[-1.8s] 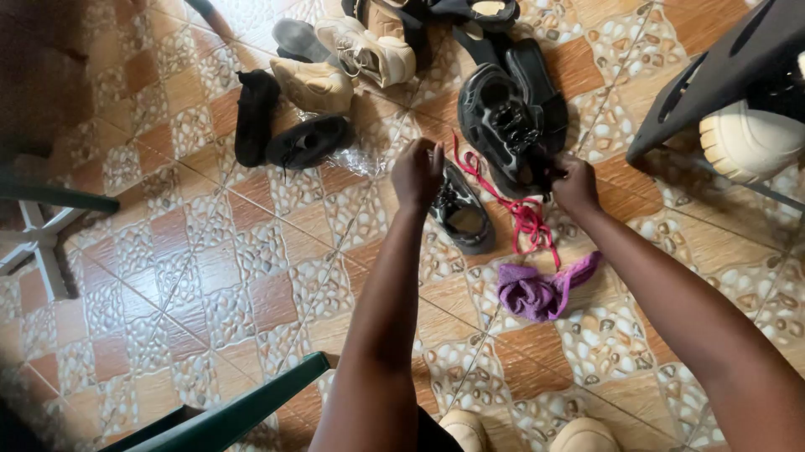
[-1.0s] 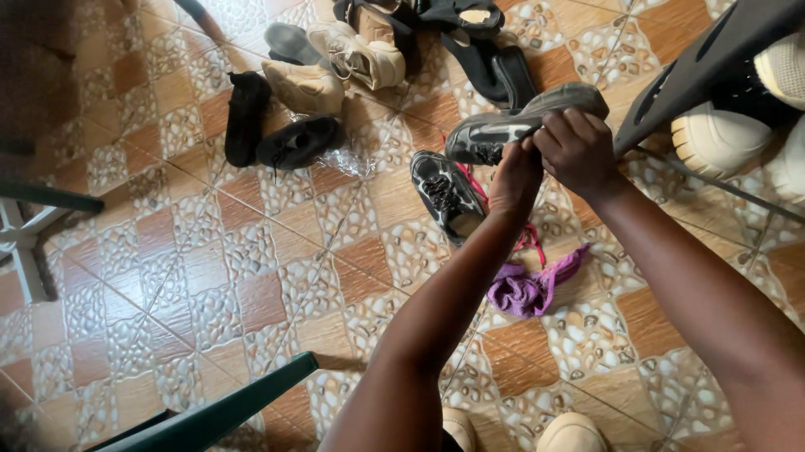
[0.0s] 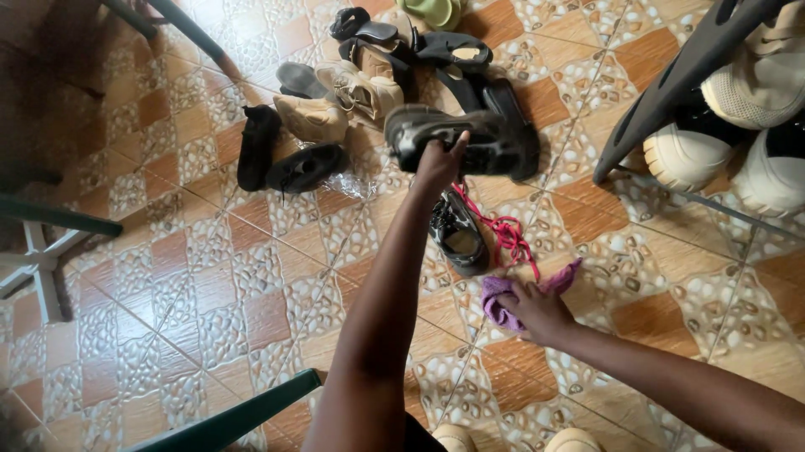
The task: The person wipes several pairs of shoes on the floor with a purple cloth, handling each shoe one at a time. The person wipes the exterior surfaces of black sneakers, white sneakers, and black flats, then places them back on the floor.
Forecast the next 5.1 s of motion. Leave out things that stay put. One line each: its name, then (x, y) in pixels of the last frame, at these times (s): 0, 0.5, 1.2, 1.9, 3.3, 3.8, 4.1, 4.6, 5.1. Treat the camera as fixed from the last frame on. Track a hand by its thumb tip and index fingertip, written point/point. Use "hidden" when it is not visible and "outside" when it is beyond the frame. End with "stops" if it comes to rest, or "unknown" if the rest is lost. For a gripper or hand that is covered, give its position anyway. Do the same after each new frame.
black sneaker with grey trim: (459, 142) (452, 117) (474, 77) (460, 130) (465, 162) (474, 167) (476, 122) (475, 137) (460, 127)
purple cloth: (509, 301) (524, 207) (559, 173) (513, 85) (504, 57) (502, 76) (524, 21) (515, 116) (462, 76)
left hand: (473, 134)/(475, 151) (447, 102)/(440, 129) (508, 119)/(511, 102) (531, 167)/(534, 144) (479, 139)/(534, 120) (467, 143)/(523, 137) (413, 146)/(473, 108) (422, 151)/(481, 148) (414, 151)/(467, 118)
right hand: (522, 338)/(504, 297) (557, 173)/(553, 179) (626, 134)/(616, 125) (510, 124)/(494, 112) (516, 66)/(525, 46) (520, 67)/(527, 70) (531, 71)/(543, 44) (499, 159)/(505, 132) (473, 117)/(480, 73)

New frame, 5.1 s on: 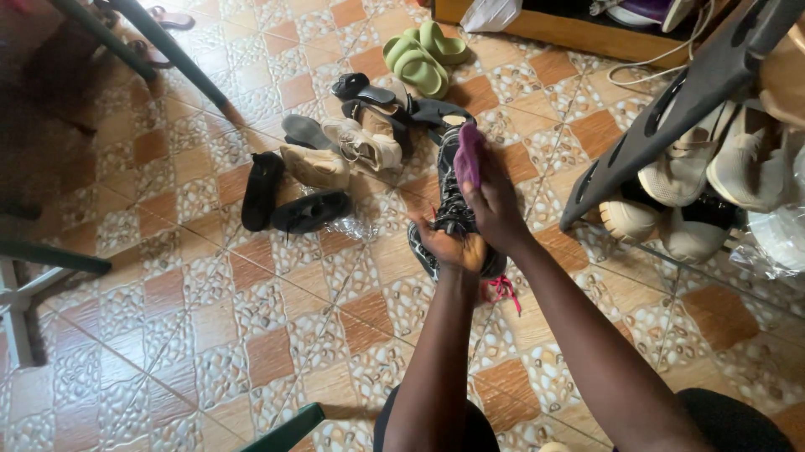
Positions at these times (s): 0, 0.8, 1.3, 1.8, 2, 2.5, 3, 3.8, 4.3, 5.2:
black sneaker with grey trim: (453, 188) (438, 178) (455, 180) (474, 163) (471, 157) (453, 218) (436, 227) (488, 269) (467, 262) (488, 230)
purple cloth: (468, 157) (479, 183) (520, 188) (457, 182) (440, 198) (489, 153) (492, 227) (483, 195) (468, 210) (474, 167)
left hand: (413, 208)/(458, 182) (417, 210)/(440, 187) (406, 205)/(447, 177) (419, 209)/(465, 194) (437, 202)/(463, 192) (472, 197)/(504, 187) (452, 198)/(476, 219) (495, 231)/(488, 208) (451, 214)/(458, 207) (454, 191)/(478, 178)
right hand: (468, 184)/(472, 148) (470, 210)/(464, 191) (531, 173)/(536, 170) (464, 210)/(451, 197) (457, 208)/(442, 198) (512, 144)/(516, 142) (498, 210)/(500, 201) (476, 177)/(472, 162) (472, 219)/(464, 204) (477, 167)/(484, 158)

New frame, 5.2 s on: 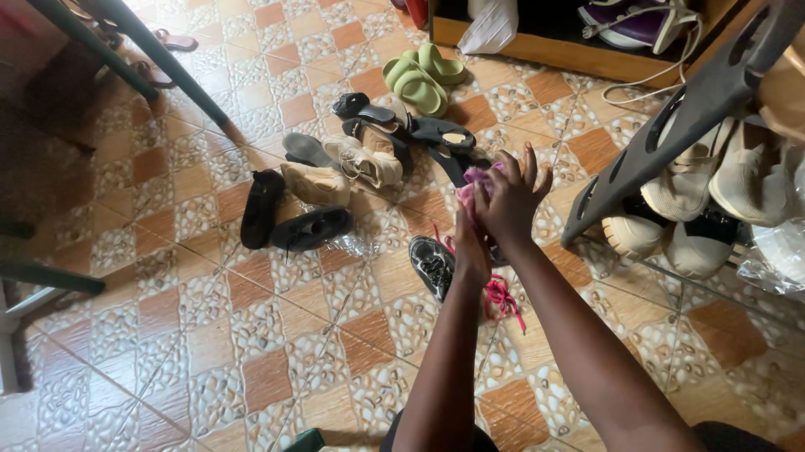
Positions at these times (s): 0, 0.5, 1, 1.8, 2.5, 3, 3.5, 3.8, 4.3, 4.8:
black sneaker with grey trim: (491, 245) (474, 235) (471, 230) (473, 229) (457, 211) (469, 223) (470, 240) (490, 242) (470, 257) (510, 289)
purple cloth: (477, 183) (490, 193) (456, 194) (508, 213) (486, 279) (512, 255) (508, 266) (521, 252) (524, 236) (621, 354)
left hand: (457, 207)/(479, 194) (447, 209)/(480, 206) (462, 206)/(472, 205) (455, 217)/(454, 240) (460, 223)/(456, 243) (466, 220)/(464, 242) (460, 225)/(464, 239) (488, 224)/(478, 242) (440, 235)/(445, 243) (464, 238)/(470, 250)
right hand: (479, 183)/(486, 175) (486, 189)/(480, 179) (465, 197)/(466, 192) (497, 193)/(526, 205) (485, 224)/(480, 210) (481, 177)/(474, 188) (481, 210)/(472, 198) (495, 194)/(484, 180) (508, 198)/(522, 203) (596, 302)/(576, 295)

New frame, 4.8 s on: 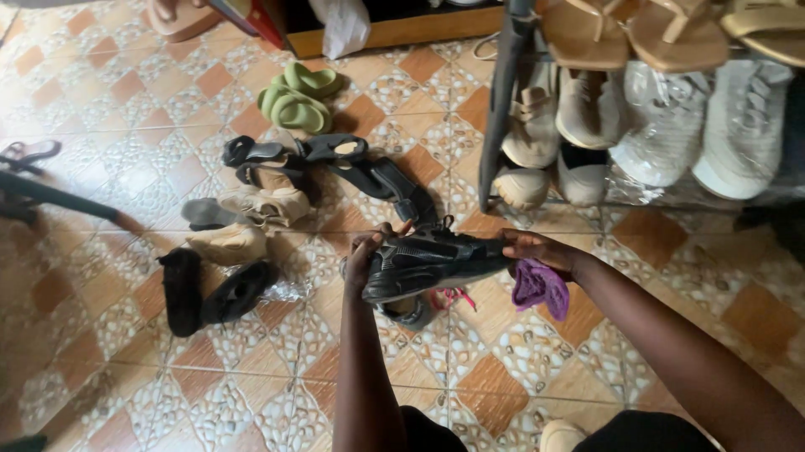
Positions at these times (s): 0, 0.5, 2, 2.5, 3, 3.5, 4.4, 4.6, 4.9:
black sneaker with grey trim: (434, 264) (615, 298) (662, 194) stops
black sneaker with grey trim: (405, 310) (405, 310) (405, 310) (382, 277) (376, 256) (391, 182) (343, 168) (339, 176) (358, 189)
purple cloth: (541, 286) (728, 372) (611, 299) (506, 296) (525, 272) (478, 193) (374, 190) (376, 204) (384, 120)
left hand: (369, 235)/(379, 243) (600, 255)/(605, 254) (393, 242)/(387, 255) (416, 274)/(417, 284) (371, 264)/(375, 265) (375, 217)/(385, 193) (360, 215)/(374, 189) (342, 215)/(368, 189) (353, 202)/(372, 182)
right hand: (505, 249)/(491, 247) (703, 338)/(696, 322) (641, 252)/(630, 258) (525, 270)/(537, 282) (540, 243)/(524, 247) (500, 180)/(496, 191) (373, 188)/(393, 160) (380, 208)/(405, 179) (370, 109)/(395, 81)

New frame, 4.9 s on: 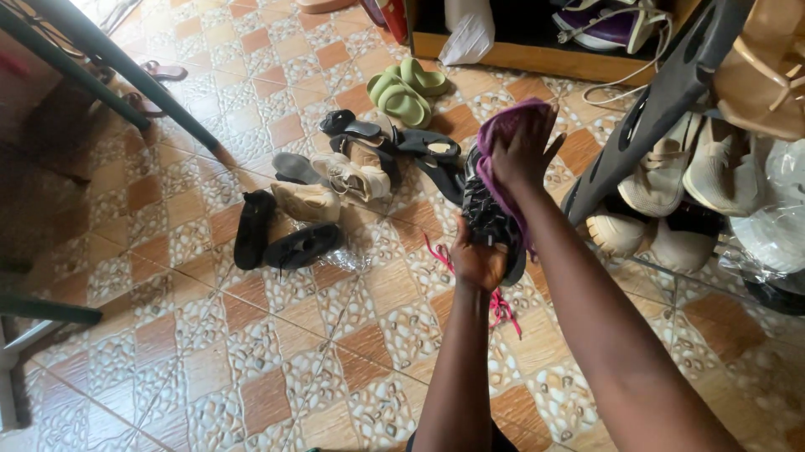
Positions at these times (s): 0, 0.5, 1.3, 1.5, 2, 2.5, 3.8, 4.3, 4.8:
black sneaker with grey trim: (487, 207) (449, 205) (475, 234) (476, 245) (461, 257) (475, 249) (460, 257) (453, 222) (480, 289)
purple cloth: (506, 144) (486, 243) (517, 214) (511, 219) (495, 212) (530, 228) (534, 234) (490, 286) (489, 250)
left hand: (457, 216)/(484, 202) (436, 237)/(455, 212) (454, 231)/(507, 221) (487, 234)/(520, 225) (514, 246)/(518, 272) (521, 246)/(524, 267) (473, 234)/(452, 245) (468, 240)/(474, 236) (456, 238)/(465, 240)
right hand: (498, 130)/(530, 109) (494, 226)/(496, 201) (506, 232)/(501, 208) (510, 232)/(500, 218) (503, 222)/(486, 221) (567, 187)/(556, 192) (548, 164)/(546, 169) (477, 232)/(473, 199) (483, 246)/(468, 224)

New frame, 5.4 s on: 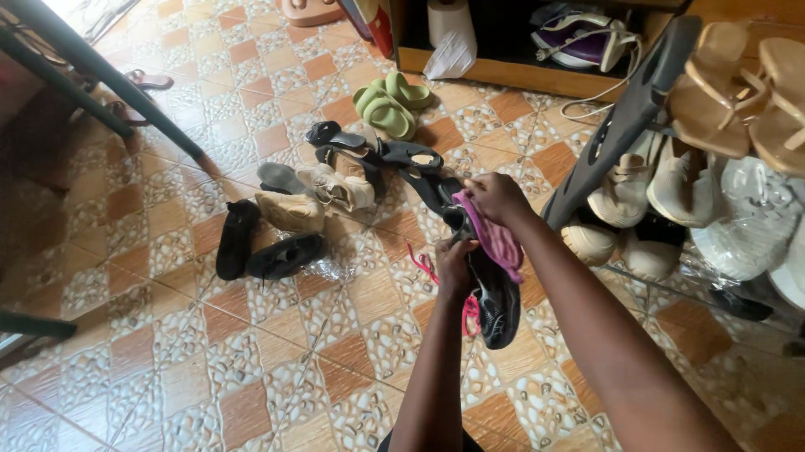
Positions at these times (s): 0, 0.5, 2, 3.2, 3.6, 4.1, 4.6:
black sneaker with grey trim: (493, 289) (468, 278) (480, 310) (447, 202) (439, 233) (447, 198) (465, 231)
purple cloth: (493, 236) (453, 234) (485, 285) (482, 215) (457, 215) (479, 219) (477, 227)
left hand: (473, 242)/(480, 238) (436, 245)/(437, 238) (469, 228)/(495, 234) (477, 238)/(472, 226) (448, 237)/(436, 223) (476, 234)/(472, 218) (471, 248)/(471, 229)
right hand: (469, 184)/(470, 188) (455, 270)/(445, 239) (467, 224)/(477, 232) (475, 183)/(476, 178) (462, 240)/(453, 220) (474, 190)/(471, 186) (480, 222)/(487, 219)

